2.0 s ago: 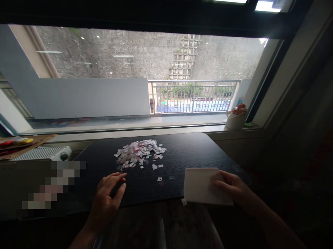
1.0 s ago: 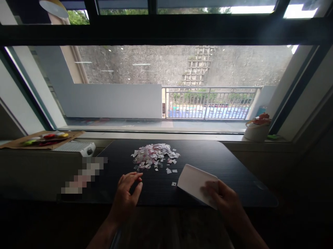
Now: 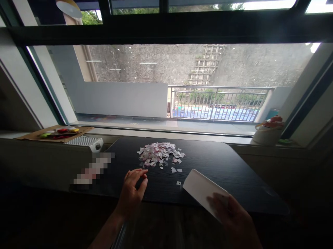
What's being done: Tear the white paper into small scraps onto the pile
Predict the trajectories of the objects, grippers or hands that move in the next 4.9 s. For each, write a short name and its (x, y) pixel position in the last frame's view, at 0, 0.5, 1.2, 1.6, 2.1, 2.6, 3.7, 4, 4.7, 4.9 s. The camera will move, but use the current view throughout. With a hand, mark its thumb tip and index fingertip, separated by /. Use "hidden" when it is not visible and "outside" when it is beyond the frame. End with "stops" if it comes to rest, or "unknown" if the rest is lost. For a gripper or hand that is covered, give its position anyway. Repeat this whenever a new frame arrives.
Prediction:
white rectangular plastic tray: (206, 194) (194, 195) (191, 201) (190, 202) (191, 202) (198, 178) (204, 172) (209, 176) (212, 181) (217, 181)
left hand: (146, 179)/(148, 172) (146, 179)/(148, 172) (145, 179)/(149, 172) (145, 179)/(149, 172) (145, 178)/(149, 172) (146, 179)/(148, 172) (146, 179)/(148, 172) (150, 179)/(152, 174) (168, 184)/(174, 180) (173, 186)/(180, 184)
right hand: (211, 198)/(211, 197) (199, 199)/(198, 198) (198, 205)/(196, 204) (199, 204)/(197, 205) (198, 204)/(198, 205) (209, 182)/(206, 182) (210, 173)/(209, 174) (216, 176)/(215, 179) (221, 181)/(219, 185) (226, 182)/(226, 186)

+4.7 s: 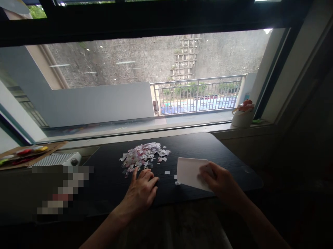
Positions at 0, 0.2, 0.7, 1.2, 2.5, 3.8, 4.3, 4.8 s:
white rectangular plastic tray: (195, 173) (199, 172) (205, 168) (205, 167) (203, 168) (177, 173) (168, 181) (159, 192)
left hand: (154, 186)/(160, 181) (159, 187)/(166, 183) (179, 179)/(182, 187) (172, 170)/(172, 173) (163, 187)/(172, 186) (130, 180)/(134, 175) stops
right hand: (202, 172)/(202, 175) (207, 170)/(208, 174) (213, 167)/(212, 170) (213, 167)/(213, 171) (211, 168)/(211, 170) (181, 172)/(183, 173) (173, 179)/(174, 181) (167, 186)/(168, 189)

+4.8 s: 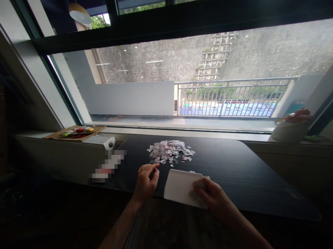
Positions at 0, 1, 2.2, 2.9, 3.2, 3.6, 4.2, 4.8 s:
white rectangular plastic tray: (185, 189) (213, 167) (233, 174) (236, 186) (238, 188) (238, 195) (225, 185) (213, 162)
paper scrap with dark dot: (217, 184) (217, 184) (217, 184) (217, 184) (218, 199) hidden hidden hidden
small white paper scrap: hidden (193, 172) (213, 183) (208, 187) (208, 187) (208, 187) (209, 201) hidden
right hand: (195, 185)/(195, 188) (221, 170)/(220, 169) (245, 174)/(243, 177) (249, 185)/(244, 186) (251, 187)/(247, 190) (251, 194)/(244, 194) (236, 184)/(231, 184) (221, 162)/(219, 164)

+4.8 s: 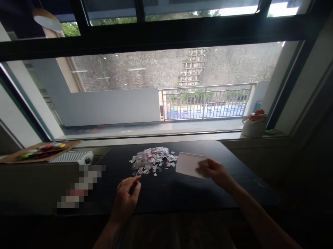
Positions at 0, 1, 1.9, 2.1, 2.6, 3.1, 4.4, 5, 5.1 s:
white rectangular plastic tray: (193, 165) (178, 179) (189, 178) (188, 177) (189, 177) (189, 178) (169, 183) (169, 197) (175, 191)
left hand: (139, 183)/(141, 178) (139, 183)/(142, 177) (153, 192)/(163, 187) (150, 194)/(154, 195) (155, 198)/(156, 196) (155, 191)/(155, 189) (131, 182)/(134, 178) stops
right hand: (199, 164)/(198, 166) (184, 175)/(184, 178) (195, 178)/(194, 178) (195, 178)/(194, 178) (195, 178)/(194, 178) (195, 177)/(193, 177) (174, 180)/(173, 181) (177, 191)/(175, 191) (182, 185)/(181, 185)

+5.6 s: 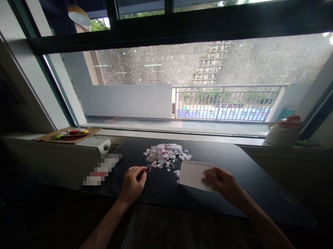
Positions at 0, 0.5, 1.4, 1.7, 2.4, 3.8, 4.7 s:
white rectangular plastic tray: (198, 176) (204, 174) (202, 167) (206, 167) (216, 175) (213, 182) (234, 188)
right hand: (204, 173)/(203, 174) (209, 172)/(209, 174) (209, 167)/(207, 167) (213, 166)/(212, 168) (225, 175)/(225, 180) (221, 181)/(224, 186) (245, 187)/(243, 190)

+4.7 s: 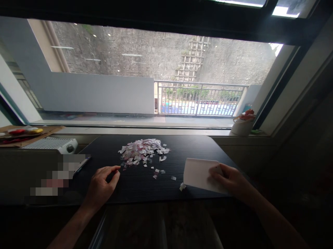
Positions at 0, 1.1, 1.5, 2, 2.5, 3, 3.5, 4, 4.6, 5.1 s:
white rectangular plastic tray: (203, 174) (199, 172) (174, 182) (178, 173) (181, 179) (174, 172) (169, 177) (166, 184) (186, 170) (181, 169)
right hand: (211, 172)/(210, 175) (206, 170)/(205, 172) (182, 179)/(182, 180) (184, 172)/(183, 172) (186, 177)/(186, 178) (179, 172)/(181, 174) (175, 174)/(175, 175) (172, 181)/(172, 182) (192, 170)/(193, 170) (187, 170)/(188, 171)

